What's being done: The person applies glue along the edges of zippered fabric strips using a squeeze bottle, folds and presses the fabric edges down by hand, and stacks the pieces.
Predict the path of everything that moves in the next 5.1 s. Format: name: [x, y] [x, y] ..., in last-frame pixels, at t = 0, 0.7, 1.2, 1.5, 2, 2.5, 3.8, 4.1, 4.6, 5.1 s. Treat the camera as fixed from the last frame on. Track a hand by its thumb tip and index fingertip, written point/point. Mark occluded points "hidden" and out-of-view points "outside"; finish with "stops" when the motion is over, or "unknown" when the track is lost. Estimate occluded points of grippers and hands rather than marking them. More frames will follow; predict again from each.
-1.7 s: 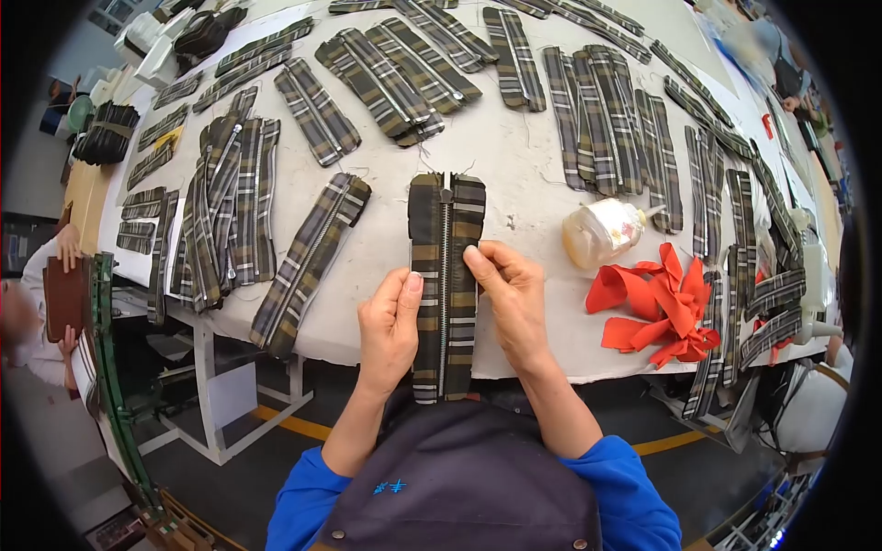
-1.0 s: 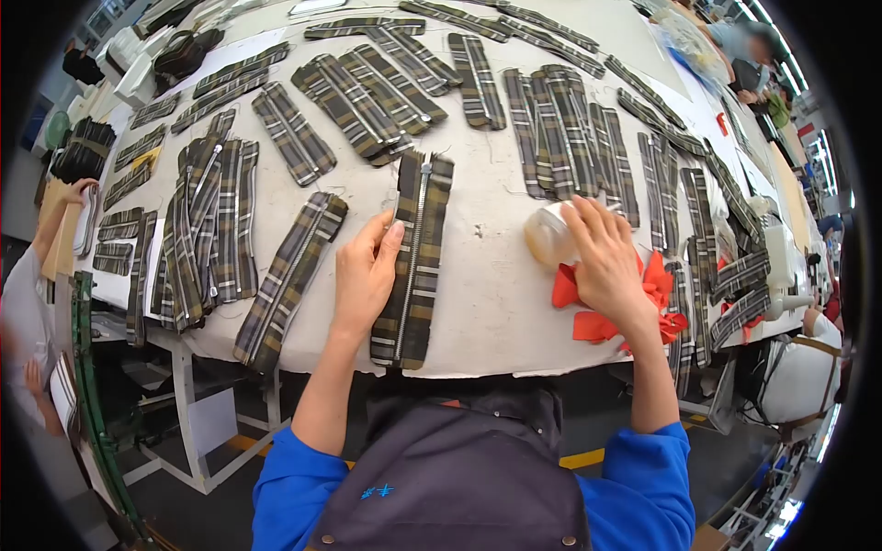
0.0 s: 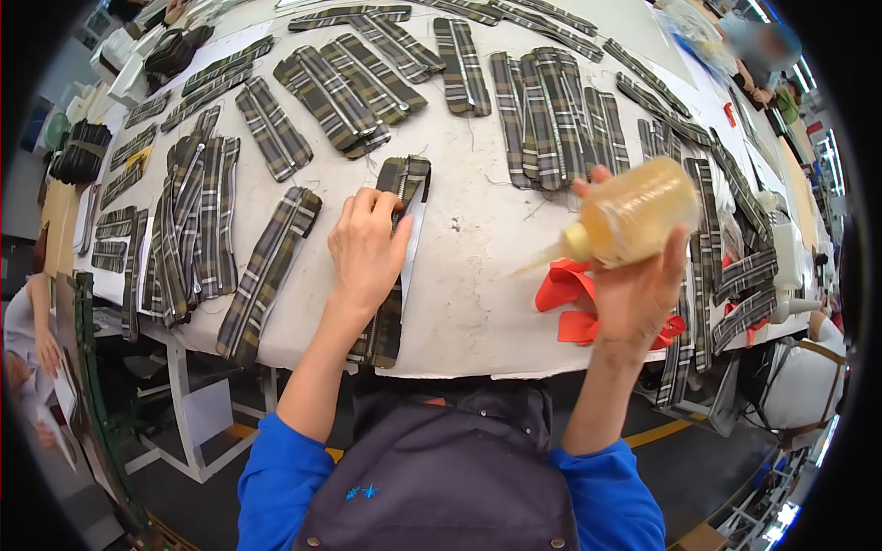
translucent glue squeeze bottle: [631, 215] [560, 162] [536, 140] [529, 138] [534, 141] [537, 143] [526, 143] [527, 145] [525, 154] [535, 169]
left hand: [401, 219]/[393, 206] [405, 204]/[399, 197] [411, 203]/[419, 181] [412, 204]/[417, 176] [404, 202]/[412, 173] [405, 201]/[415, 179] [410, 200]/[420, 176] [412, 202]/[421, 177] [410, 212]/[420, 187] [408, 239]/[408, 214]
right hand: [688, 228]/[642, 173] [564, 161]/[559, 133] [517, 136]/[538, 106] [508, 131]/[523, 109] [521, 133]/[530, 112] [522, 137]/[533, 113] [514, 137]/[523, 118] [514, 140]/[523, 121] [513, 147]/[521, 130] [530, 157]/[533, 145]

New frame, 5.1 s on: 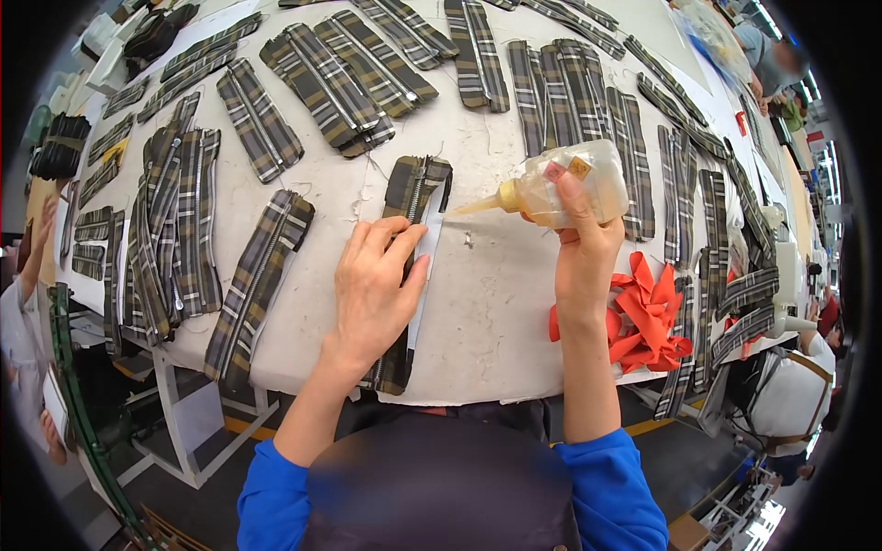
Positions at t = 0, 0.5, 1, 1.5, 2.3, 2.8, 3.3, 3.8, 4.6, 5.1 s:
translucent glue squeeze bottle: [566, 187] [552, 195] [543, 219] [541, 239] [519, 293] [511, 331] [512, 368] [585, 200] [563, 165] [550, 166]
left hand: [417, 259]/[418, 231] [412, 271]/[413, 254] [398, 300]/[407, 277] [400, 308]/[405, 286] [392, 317]/[397, 304] [392, 316]/[396, 303] [395, 313]/[398, 300] [411, 242]/[412, 208] [404, 234]/[412, 206] [401, 233]/[412, 203]
right hand: [569, 180]/[567, 160] [548, 190]/[553, 164] [537, 217]/[540, 191] [540, 239]/[543, 211] [513, 301]/[519, 263] [505, 342]/[513, 302] [528, 368]/[519, 323] [604, 194]/[589, 168] [569, 154]/[574, 138] [552, 158]/[561, 137]

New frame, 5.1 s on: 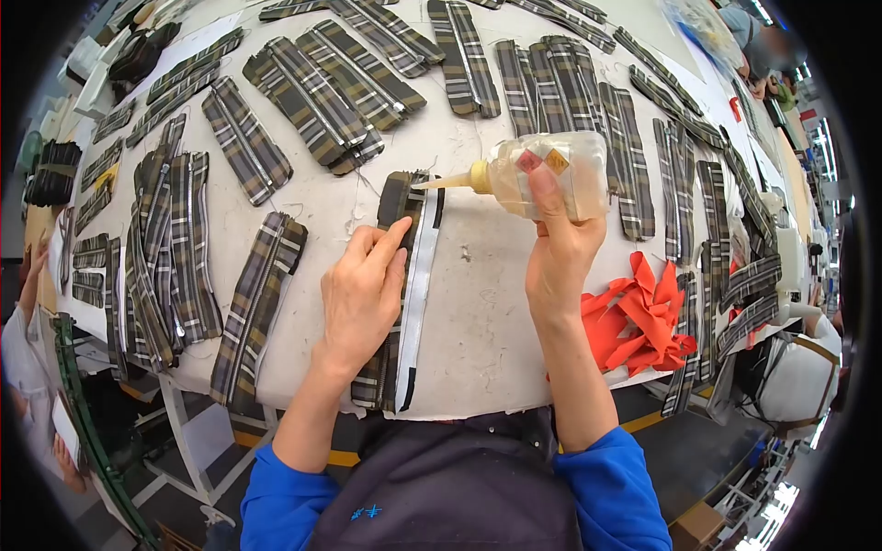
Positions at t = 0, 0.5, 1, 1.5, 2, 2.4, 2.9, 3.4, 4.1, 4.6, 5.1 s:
translucent glue squeeze bottle: [544, 176] [539, 178] [532, 183] [529, 191] [525, 204] [522, 215] [517, 225] [507, 250] [564, 283] [526, 265] [506, 292]
right hand: [547, 169]/[555, 145] [538, 173]/[544, 149] [525, 181]/[544, 153] [527, 187]/[537, 159] [515, 206]/[535, 172] [514, 217]/[529, 185] [513, 228]/[526, 192] [494, 258]/[513, 216] [580, 283]/[577, 247] [532, 265]/[536, 233] [504, 300]/[516, 253]

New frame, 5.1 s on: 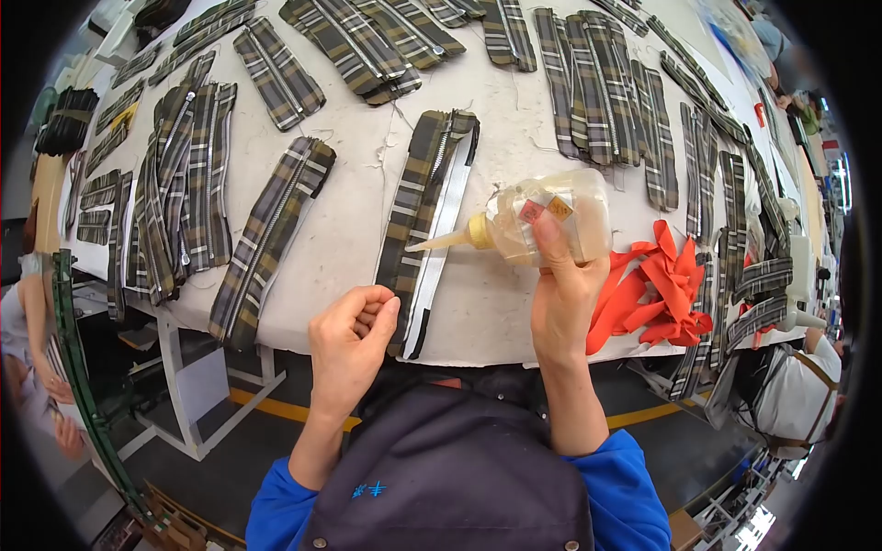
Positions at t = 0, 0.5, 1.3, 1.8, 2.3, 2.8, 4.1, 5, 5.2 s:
plaid zippered fabric strip: [422, 230] [423, 234] [419, 240] [416, 244] [413, 248] [416, 246] [498, 328] [529, 257] [523, 250]
translucent glue squeeze bottle: [544, 219] [540, 227] [526, 267] [515, 285] [503, 309] [601, 283] [722, 346] [702, 305] [700, 285]
left hand: [392, 302]/[387, 298] [393, 304]/[388, 301] [386, 330]/[374, 301] [373, 343]/[362, 311] [353, 340]/[353, 317] [351, 295]/[353, 276] [448, 236]/[463, 205] [531, 272]/[530, 251] [539, 244]/[535, 211]
right hand: [543, 222]/[555, 184] [539, 231]/[552, 189] [522, 275]/[535, 228] [514, 296]/[528, 248] [498, 326]/[512, 276] [636, 286]/[594, 251] [739, 361]/[734, 324] [724, 319]/[714, 282] [719, 296]/[709, 263]

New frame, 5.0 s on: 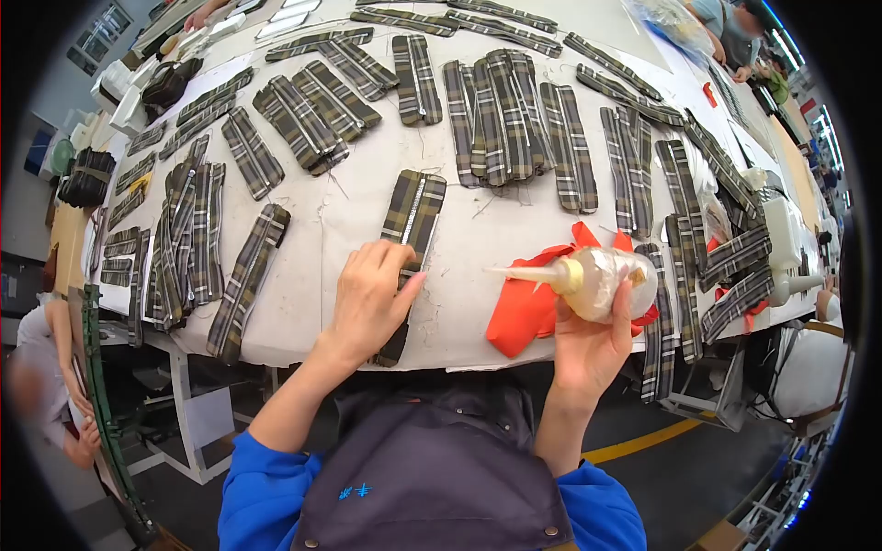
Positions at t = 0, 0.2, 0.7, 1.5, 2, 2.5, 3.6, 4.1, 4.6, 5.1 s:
translucent glue squeeze bottle: [604, 284] [593, 264] [588, 244] [586, 217] [590, 222] [587, 221] [589, 218] [568, 183] [531, 156] [529, 163]
left hand: [422, 282]/[415, 264] [432, 260]/[420, 234] [427, 246]/[421, 228] [434, 236]/[426, 215] [424, 235]/[420, 213] [420, 229]/[429, 217] [425, 221]/[425, 211] [424, 216]/[428, 205] [420, 213]/[426, 199] [425, 217]/[428, 200]
right hand: [631, 291]/[617, 259] [613, 268]/[605, 241] [603, 243]/[599, 222] [600, 214]/[595, 198] [604, 220]/[601, 203] [601, 221]/[594, 201] [604, 214]/[600, 198] [577, 172]/[580, 161] [528, 148]/[538, 137] [516, 155]/[542, 146]

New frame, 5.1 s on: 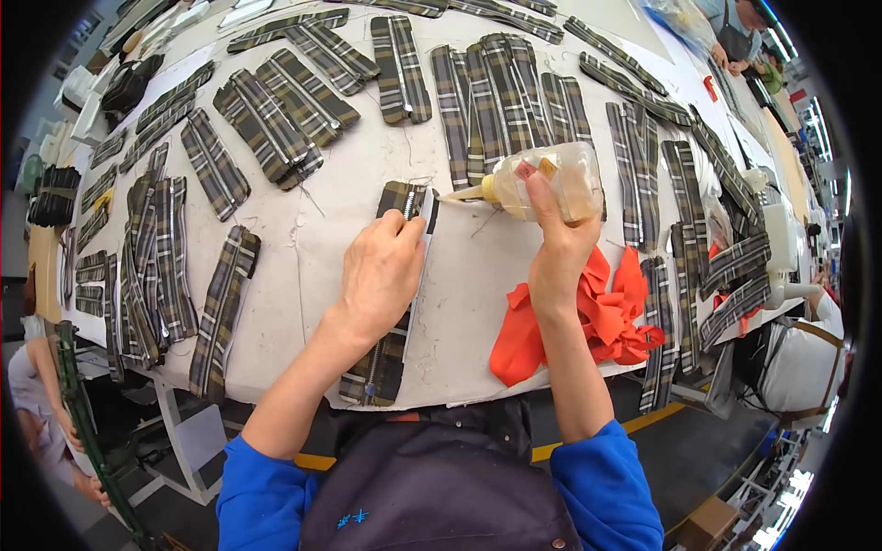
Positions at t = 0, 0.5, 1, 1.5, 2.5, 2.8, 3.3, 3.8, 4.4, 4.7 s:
plaid zippered fabric strip: [390, 291] [390, 294] [388, 295] [390, 297] [386, 307] [386, 309] [385, 309] [384, 301] [389, 294] [389, 293]
translucent glue squeeze bottle: [544, 185] [546, 195] [540, 206] [531, 222] [503, 307] [494, 334] [475, 372] [645, 240] [535, 190] [526, 188]
left hand: [418, 244]/[421, 223] [413, 271]/[417, 246] [403, 296]/[409, 285] [392, 315]/[396, 302] [386, 318]/[388, 306] [384, 318]/[385, 306] [387, 316]/[386, 304] [404, 265]/[406, 244] [399, 263]/[403, 236] [400, 262]/[405, 231]
right hand: [533, 179]/[558, 161] [535, 190]/[555, 172] [533, 201]/[550, 181] [524, 218]/[538, 196] [500, 312]/[513, 277] [490, 338]/[501, 302] [474, 379]/[484, 338] [678, 254]/[665, 214] [536, 178]/[547, 159] [527, 178]/[544, 160]

